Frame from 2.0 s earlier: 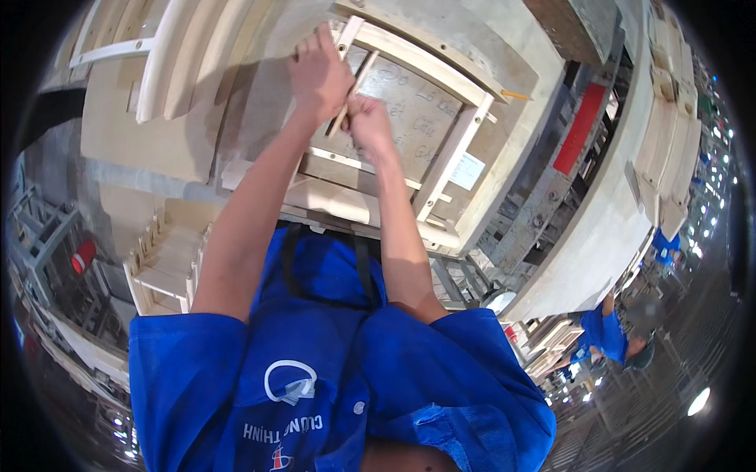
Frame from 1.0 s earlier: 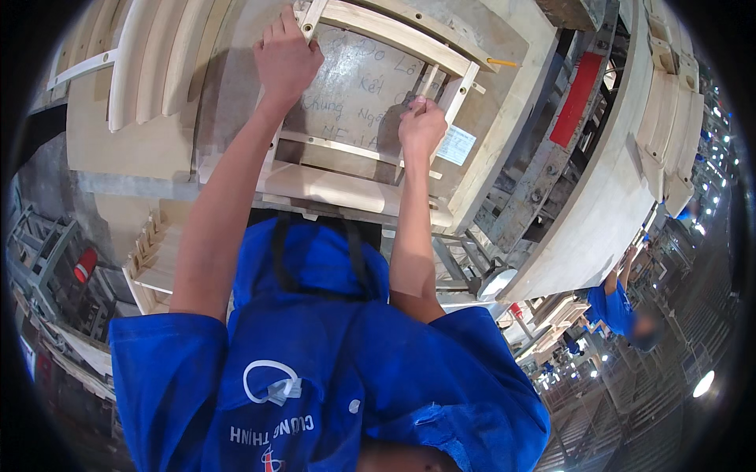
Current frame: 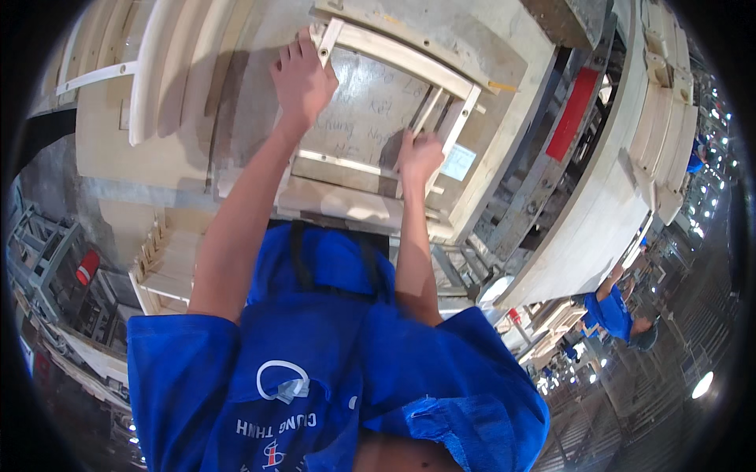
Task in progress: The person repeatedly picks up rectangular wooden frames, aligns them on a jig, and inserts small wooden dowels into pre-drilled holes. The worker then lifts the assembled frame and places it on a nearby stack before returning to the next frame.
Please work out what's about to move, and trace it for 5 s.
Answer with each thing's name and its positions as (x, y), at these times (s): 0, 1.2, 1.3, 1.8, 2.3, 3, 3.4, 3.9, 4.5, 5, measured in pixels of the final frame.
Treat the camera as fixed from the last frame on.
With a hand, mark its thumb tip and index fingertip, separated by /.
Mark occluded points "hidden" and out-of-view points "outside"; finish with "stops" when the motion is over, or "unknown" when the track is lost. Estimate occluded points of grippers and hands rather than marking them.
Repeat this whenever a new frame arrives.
rectangular wooden frame: (372, 124) (351, 127) (355, 122) (222, 1) (115, 7) (131, 6) (121, 3) outside hidden (130, 0)
thin wooden dowel stick: (423, 120) (457, 33) stops
left hand: (328, 62)/(304, 28) (347, 208)/(351, 188) (348, 202)/(351, 186) (301, 150)/(280, 112) outside outside outside (152, 71)/(113, 39) (139, 76)/(123, 71) (93, 72)/(102, 54)
right hand: (410, 130)/(415, 142) (461, 23)/(453, 23) (493, 42)/(474, 38) (591, 246)/(585, 228) (505, 230)/(497, 229) (476, 202)/(476, 201) (466, 200)/(466, 195) (597, 250)/(593, 249) (585, 220)/(580, 223) (537, 280)/(538, 272)

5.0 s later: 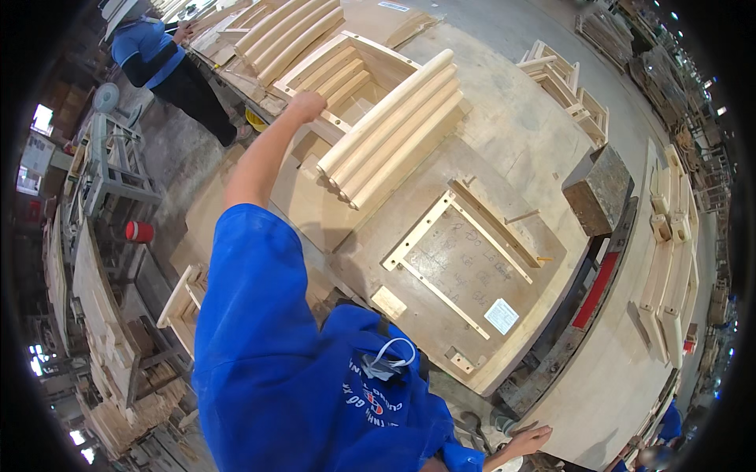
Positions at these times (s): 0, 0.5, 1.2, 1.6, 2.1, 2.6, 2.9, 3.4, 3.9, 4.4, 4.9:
rectangular wooden frame: (360, 94) (364, 92) (362, 96) (361, 99) (358, 98) (351, 95) (355, 83) (385, 100) stops
rectangular wooden frame: hidden hidden hidden hidden hidden hidden hidden (622, 427) (601, 409) outside outside
left hand: (310, 113)/(321, 109) (345, 137)/(354, 128) (298, 81)/(288, 76) (299, 82)/(287, 79) (300, 80)/(295, 79) (290, 75)/(287, 74) (313, 70)/(313, 68) (418, 295)/(433, 275) (459, 298)/(469, 287) (474, 439)/(487, 464) (351, 459)/(356, 466)
right hand: (549, 427)/(550, 425) (544, 431)/(544, 432) (542, 434)/(542, 437) (542, 436)/(541, 438) (542, 434)/(541, 437) (541, 434)/(542, 436) (530, 436)/(533, 436) (534, 427)/(538, 432) (601, 370)/(601, 380) outside outside

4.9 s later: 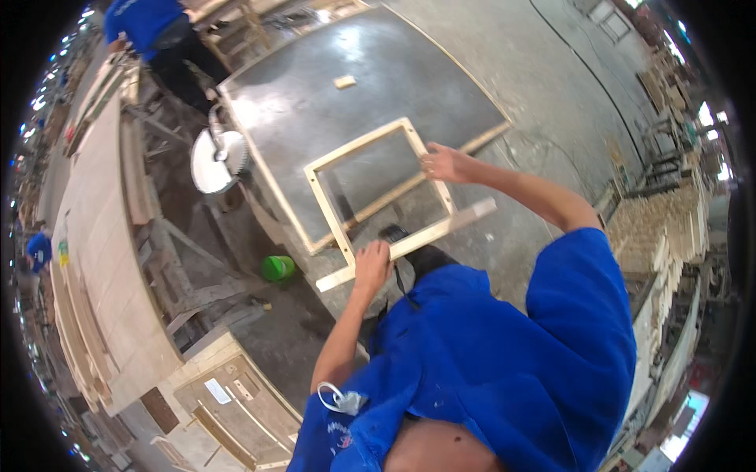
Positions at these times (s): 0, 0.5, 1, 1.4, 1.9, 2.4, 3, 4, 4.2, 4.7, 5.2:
rectangular wooden frame: (384, 195) (386, 156) (378, 155) (379, 154) (375, 151) (373, 149) (371, 150) (371, 149) (374, 150) (379, 158) (377, 161)
small flat wooden block: (344, 81) (344, 81) (344, 81) (344, 81) (347, 83) (324, 136) (319, 158) (313, 142) (350, 88) (370, 73) (370, 73)
left hand: (388, 263)/(384, 252) (391, 220)/(387, 208) (359, 221)/(345, 219) (365, 229)/(357, 230) (355, 203)/(346, 207) (356, 203)/(348, 209) (363, 201)/(349, 213) (356, 200)/(351, 208) (357, 198)/(349, 205) (364, 219)/(352, 221) (318, 152)/(316, 174)
right hand: (433, 178)/(432, 178) (422, 141)/(416, 140) (388, 109)/(398, 113) (390, 111)/(399, 114) (350, 78)/(356, 72) (309, 133)/(311, 131) (375, 96)/(387, 103) (315, 138)/(315, 120) (349, 90)/(359, 83) (388, 111)/(398, 115) (415, 147)/(424, 150)

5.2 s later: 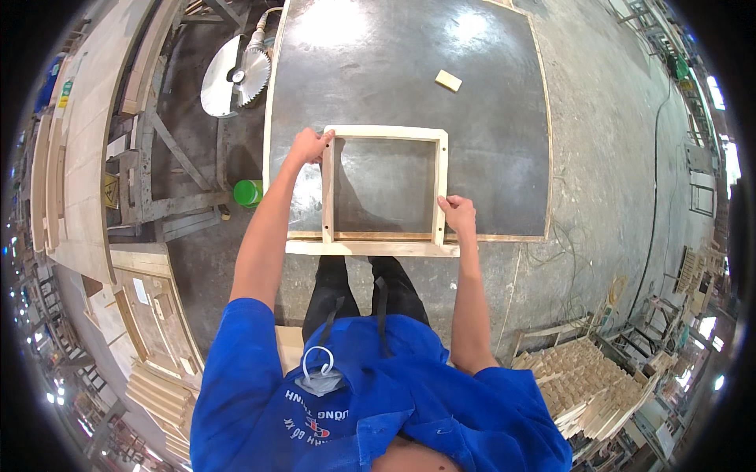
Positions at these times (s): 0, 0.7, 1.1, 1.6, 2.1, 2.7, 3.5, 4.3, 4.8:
rectangular wooden frame: (384, 191) (389, 193) (219, 203) (153, 331) (161, 325) stops
thin wooden dowel stick: hidden hidden hidden (115, 334) (115, 334) (115, 334) (160, 340) (161, 338) (139, 307)
left hand: (335, 132)/(321, 150) (421, 262)/(427, 243) (165, 306)/(183, 272) (201, 379)/(203, 377) (202, 374)/(204, 372) (156, 342)/(160, 354) stops
right hand: (437, 196)/(445, 202) (426, 282)/(430, 284) (295, 237)/(303, 217) (153, 300)/(145, 290) (157, 297)/(153, 287) (118, 315)/(126, 326) (159, 346)/(165, 346) (160, 341)/(165, 341) (140, 309)/(145, 307)

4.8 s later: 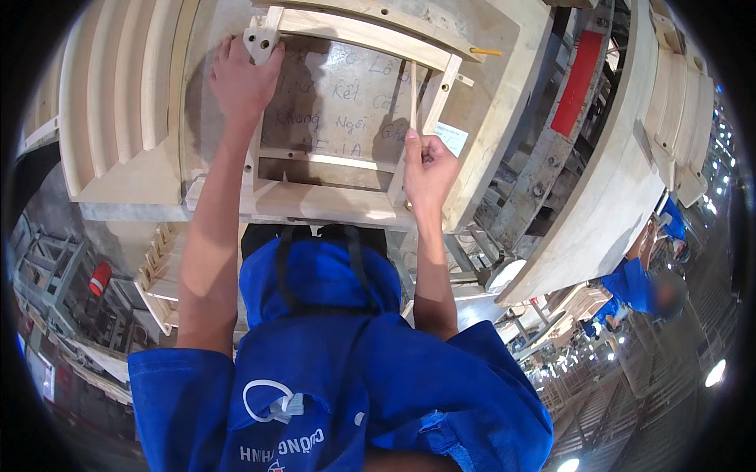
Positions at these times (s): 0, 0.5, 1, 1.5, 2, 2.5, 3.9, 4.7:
rectangular wooden frame: (345, 118) (343, 112) (334, 112) (328, 110) (326, 113) (323, 126) hidden hidden
thin wooden dowel stick: (413, 109) (400, 96) (402, 94) (387, 64) outside outside outside outside
left hand: (280, 44)/(240, 33) (279, 46)/(240, 35) (282, 44)/(240, 32) (286, 42)/(252, 25) (346, 208)/(342, 178) (336, 198)/(338, 179) unknown
right hand: (414, 129)/(411, 147) (397, 100)/(395, 107) (394, 96)/(403, 107) (394, 69)/(381, 81) outside outside (417, 223)/(419, 222) (397, 227)/(400, 224)

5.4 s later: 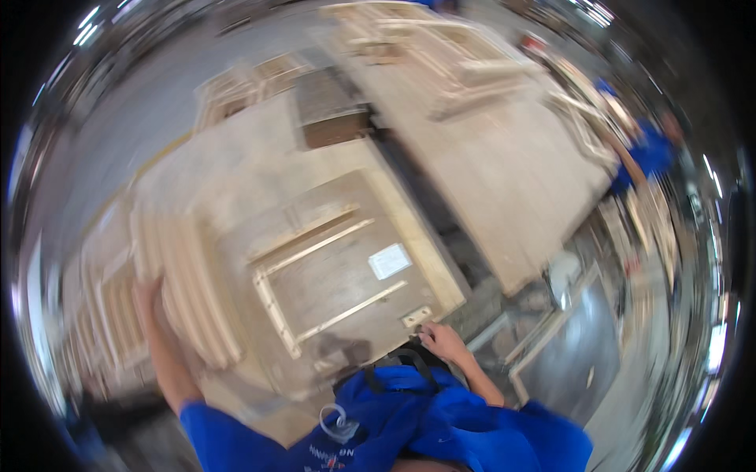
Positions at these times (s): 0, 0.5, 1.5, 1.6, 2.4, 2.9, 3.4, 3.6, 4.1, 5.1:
rectangular wooden frame: (136, 301) (143, 310) (210, 341) stops
rectangular wooden frame: (587, 122) (587, 122) (553, 395) (548, 399) (564, 406) (561, 405) (557, 405) (559, 404) (570, 411) (326, 299)
left hand: (160, 275)/(146, 275) (209, 318)/(185, 306) (508, 408)/(523, 400) (505, 413)/(517, 405) (533, 398)/(539, 380) (513, 397)/(512, 391) (553, 358)/(544, 355) (555, 361)/(549, 354) (540, 443)/(546, 436) (280, 361)/(280, 360)
right hand: (422, 335)/(425, 331) (502, 224)/(505, 219) (550, 426)/(550, 424) (547, 425)/(546, 423) (565, 408)/(564, 408) (565, 397)/(561, 402) (547, 421)/(543, 426) (550, 418)/(545, 425) (523, 455)/(514, 460) (384, 290)/(391, 282)

